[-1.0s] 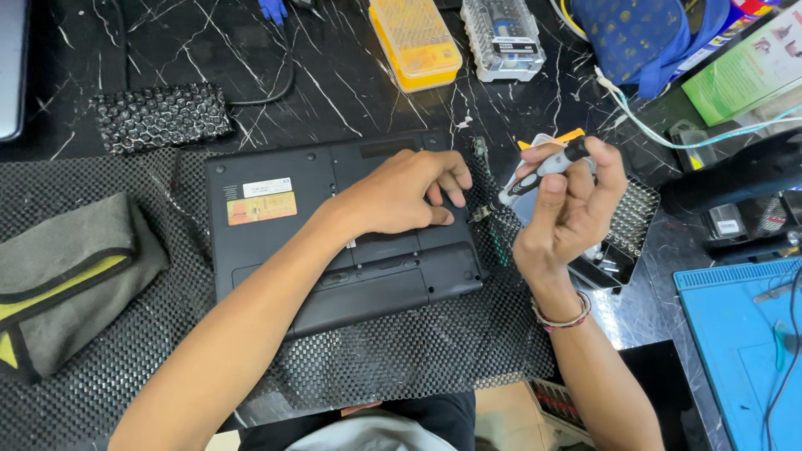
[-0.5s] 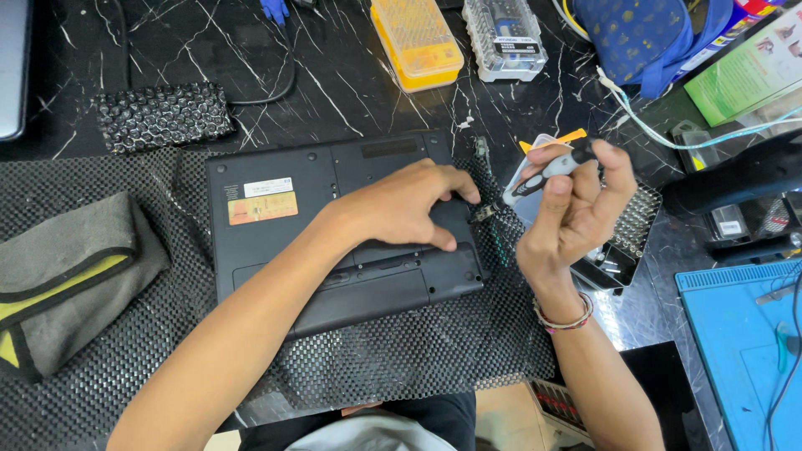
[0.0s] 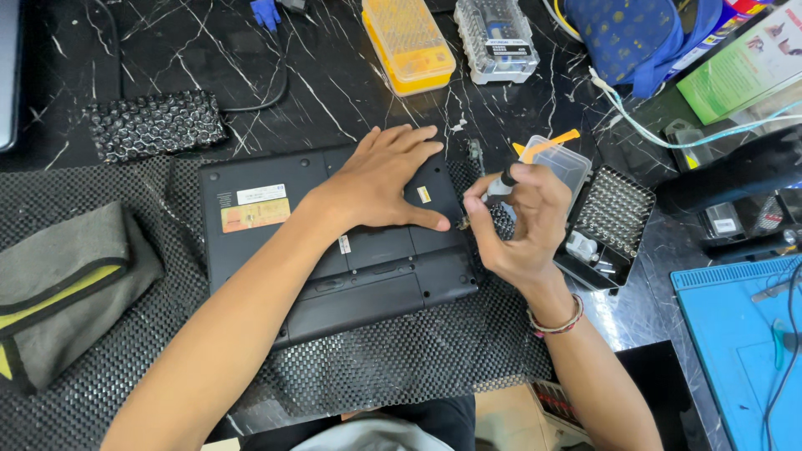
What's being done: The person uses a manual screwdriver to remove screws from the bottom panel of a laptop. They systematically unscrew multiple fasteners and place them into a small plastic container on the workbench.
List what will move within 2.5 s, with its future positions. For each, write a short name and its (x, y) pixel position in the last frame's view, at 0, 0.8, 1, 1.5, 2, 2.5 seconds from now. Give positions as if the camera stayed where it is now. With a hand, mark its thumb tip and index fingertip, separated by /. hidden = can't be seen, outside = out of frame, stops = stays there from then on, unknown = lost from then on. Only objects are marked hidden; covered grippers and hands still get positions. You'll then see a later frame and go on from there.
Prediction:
gray and black screwdriver: (499, 187) (517, 188) (513, 192) (512, 184) (514, 199) (488, 217)
left hand: (448, 233)/(437, 151) (454, 231)/(435, 138) (454, 230)/(435, 138) (452, 229)/(434, 138) (454, 226)/(438, 139) (448, 184)/(398, 136)
right hand: (467, 196)/(519, 164) (486, 196)/(547, 166) (482, 198)/(537, 170) (483, 190)/(543, 154) (503, 176)/(494, 156) (469, 221)/(455, 218)

